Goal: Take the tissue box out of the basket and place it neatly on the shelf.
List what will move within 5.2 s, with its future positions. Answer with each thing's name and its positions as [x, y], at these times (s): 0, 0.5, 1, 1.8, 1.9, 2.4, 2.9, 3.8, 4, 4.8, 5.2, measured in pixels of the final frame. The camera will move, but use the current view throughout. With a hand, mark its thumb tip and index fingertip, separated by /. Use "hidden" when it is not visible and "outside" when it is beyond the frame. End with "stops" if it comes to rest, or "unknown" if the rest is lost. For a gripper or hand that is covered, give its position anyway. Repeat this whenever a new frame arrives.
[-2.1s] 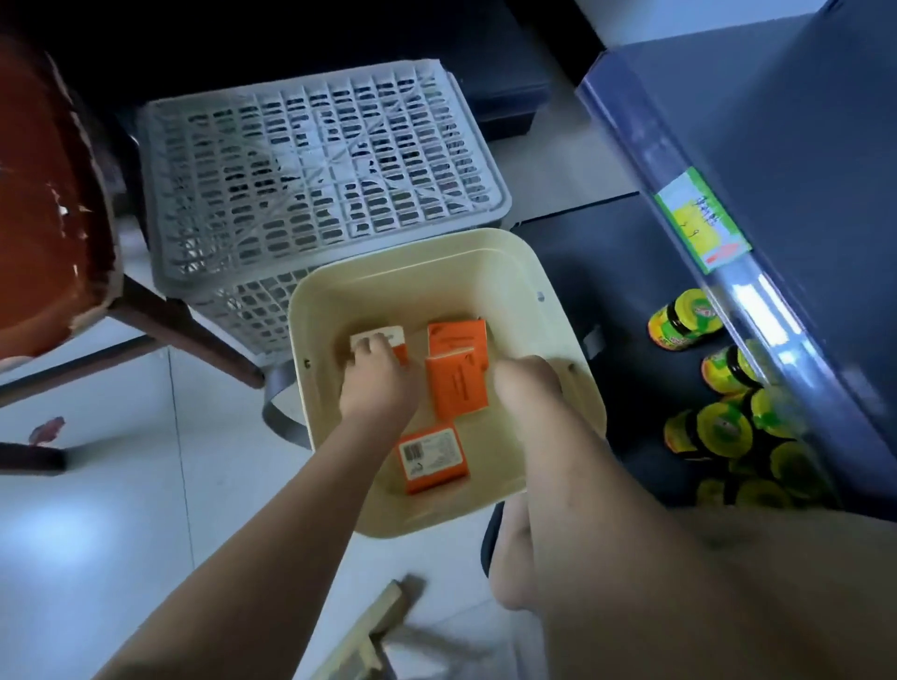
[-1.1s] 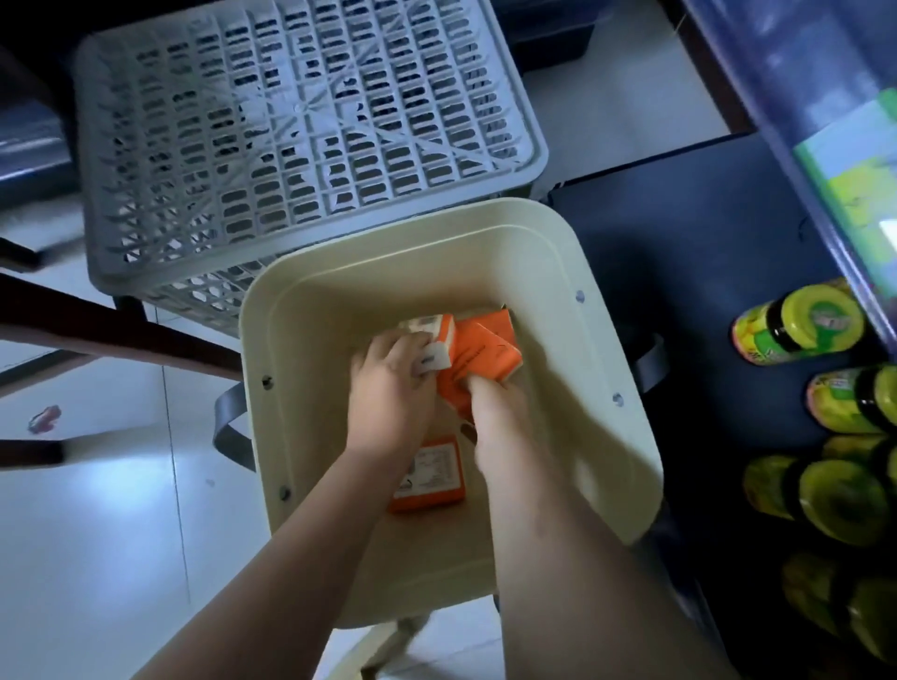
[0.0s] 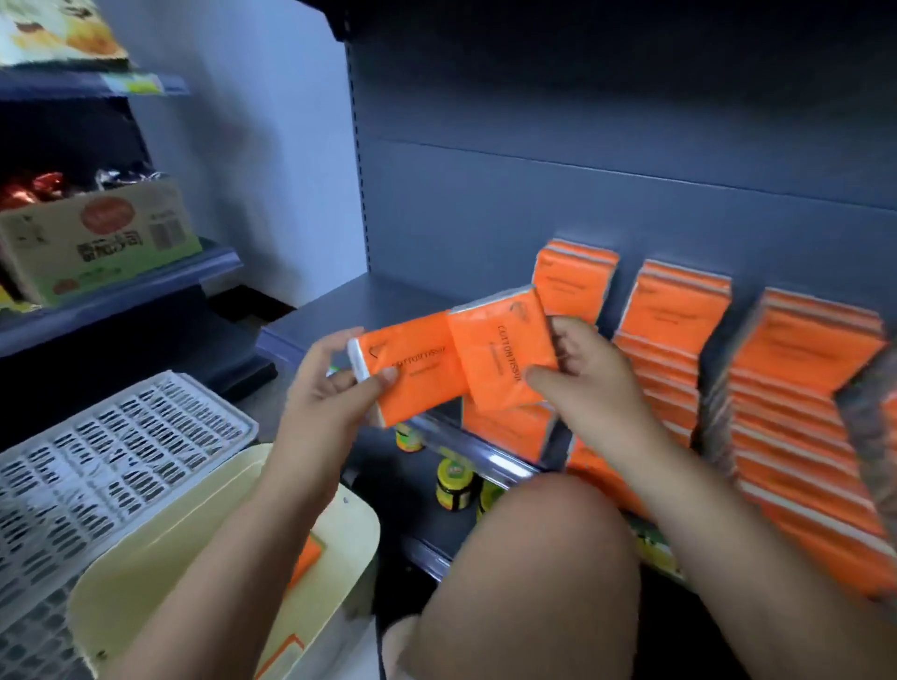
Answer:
orange tissue pack: [412, 367] [748, 378] outside outside outside outside outside outside stops
orange tissue pack: [505, 351] outside outside outside outside outside outside outside outside outside outside
left hand: [391, 375]/[372, 339] [724, 370]/[701, 334] outside outside outside outside outside outside outside outside outside
right hand: [526, 379]/[522, 338] [884, 434]/outside outside outside outside outside outside outside outside outside outside

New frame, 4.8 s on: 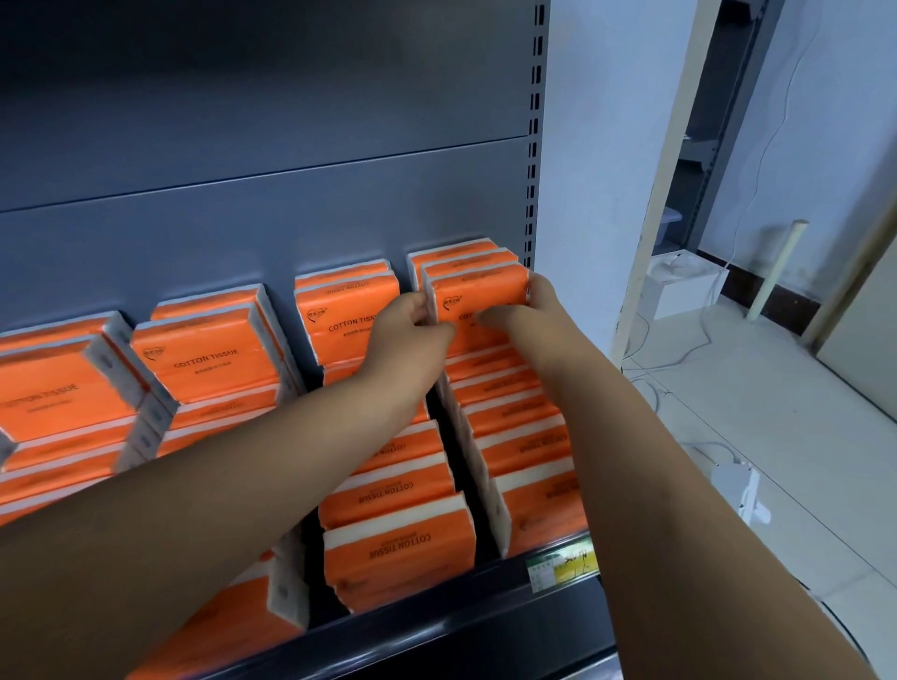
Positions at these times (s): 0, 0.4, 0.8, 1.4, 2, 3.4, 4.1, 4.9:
left hand: [449, 330]/[459, 298] [442, 328]/[458, 296] [446, 344]/[446, 342] outside unknown
right hand: [483, 310]/[500, 277] [483, 316]/[493, 292] [468, 317]/[520, 275] outside unknown

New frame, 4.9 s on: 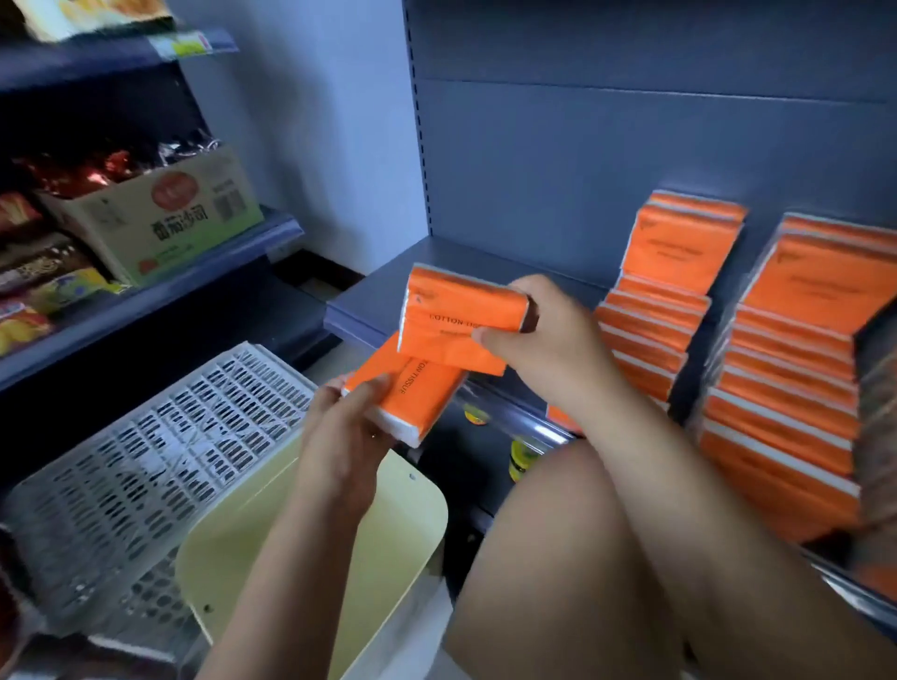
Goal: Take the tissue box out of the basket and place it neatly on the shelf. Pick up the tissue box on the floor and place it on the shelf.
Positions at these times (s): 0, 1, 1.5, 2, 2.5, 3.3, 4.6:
orange tissue pack: [461, 321] outside outside outside outside stops
orange tissue pack: [405, 388] outside outside outside outside outside outside
left hand: [390, 382]/[377, 375] outside outside outside outside outside outside
right hand: [477, 328]/[496, 302] outside outside outside outside outside unknown

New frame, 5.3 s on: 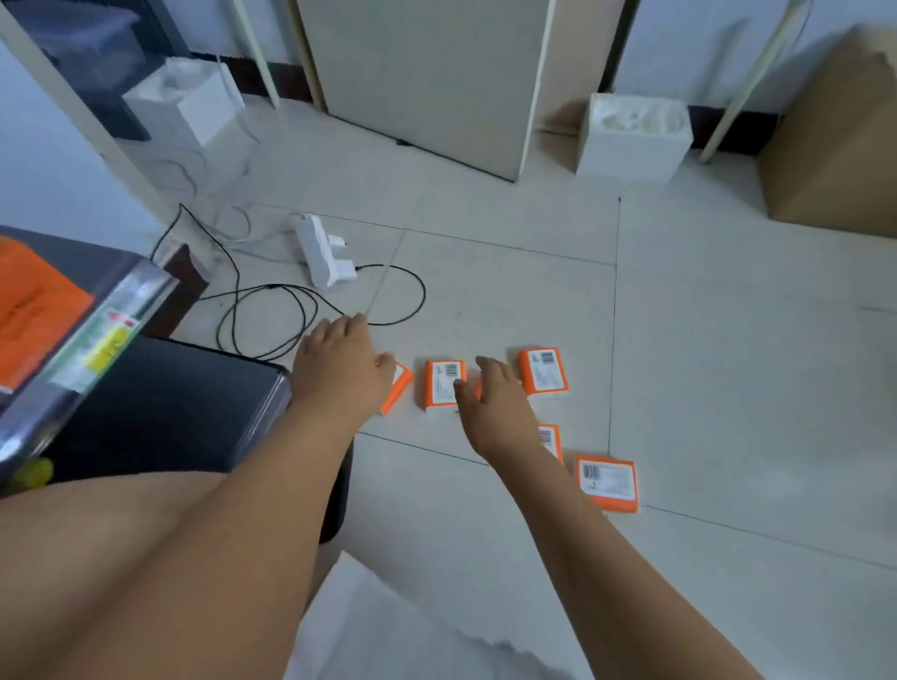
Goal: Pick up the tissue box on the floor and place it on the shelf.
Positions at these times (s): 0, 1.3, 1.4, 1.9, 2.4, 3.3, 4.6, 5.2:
orange tissue pack: [395, 387] [370, 360] [374, 360] [194, 195] outside hidden hidden hidden
orange tissue pack: [446, 383] [434, 360] [423, 350] [325, 184] outside hidden outside outside
left hand: [385, 354]/[360, 341] [371, 355]/[369, 354] [369, 352]/[371, 358] [106, 114]/[174, 171] unknown
right hand: [463, 381]/[479, 361] [431, 381]/[435, 379] [430, 365]/[430, 368] [347, 218]/[329, 214] outside unknown

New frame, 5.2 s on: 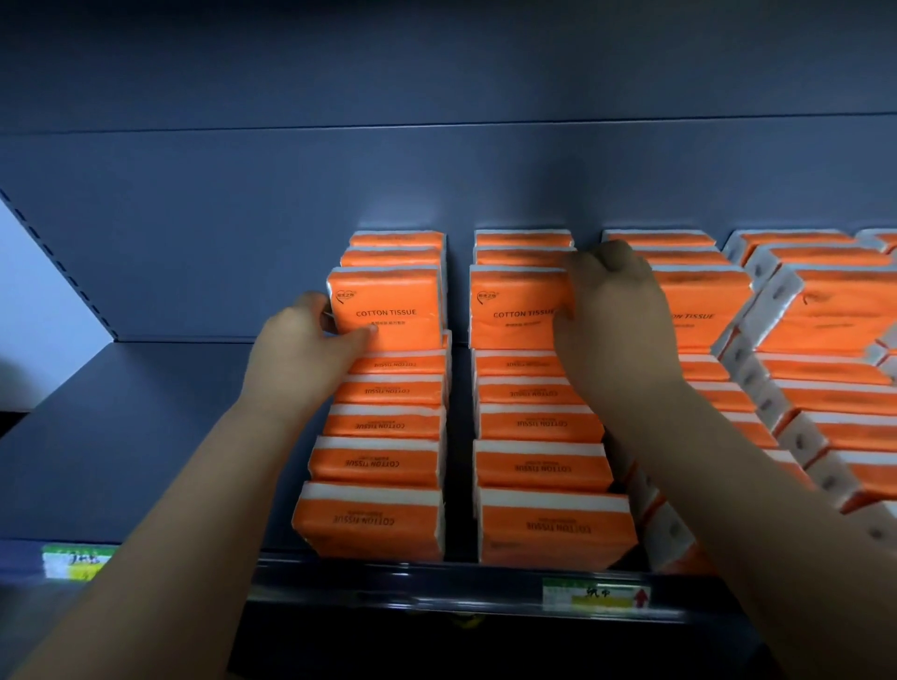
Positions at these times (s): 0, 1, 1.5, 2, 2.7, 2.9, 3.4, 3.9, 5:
orange tissue pack: [387, 310] [387, 283] stops
orange tissue pack: [523, 308] [521, 287] stops
left hand: [365, 327]/[346, 325] [539, 272]/[470, 220] outside unknown
right hand: [595, 314]/[582, 290] [626, 320]/[659, 251] outside unknown

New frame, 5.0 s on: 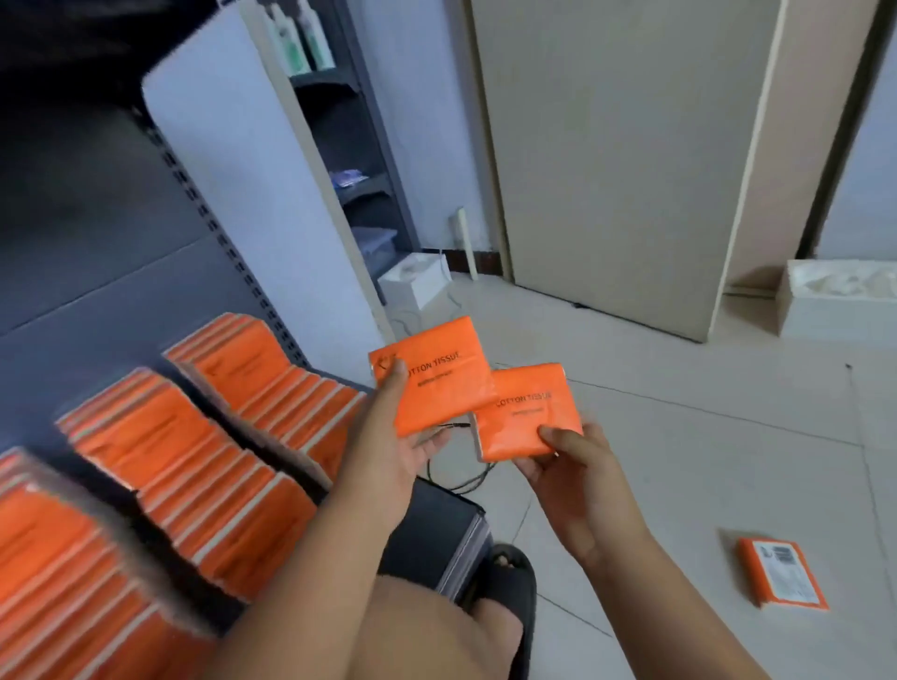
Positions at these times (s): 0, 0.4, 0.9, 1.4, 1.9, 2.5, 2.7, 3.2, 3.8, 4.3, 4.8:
orange tissue pack: [432, 374] [105, 496] outside outside outside outside outside outside outside outside hidden
orange tissue pack: [526, 411] [258, 440] outside outside outside outside outside outside outside outside hidden
left hand: [404, 362]/[414, 364] [5, 508]/[52, 485] outside outside outside outside outside outside outside [86, 555]/[25, 495] [836, 524]/[793, 445]
right hand: [539, 436]/[547, 405] [288, 480]/[311, 372] outside outside outside outside outside outside outside [134, 536]/[170, 444] [823, 592]/[850, 540]

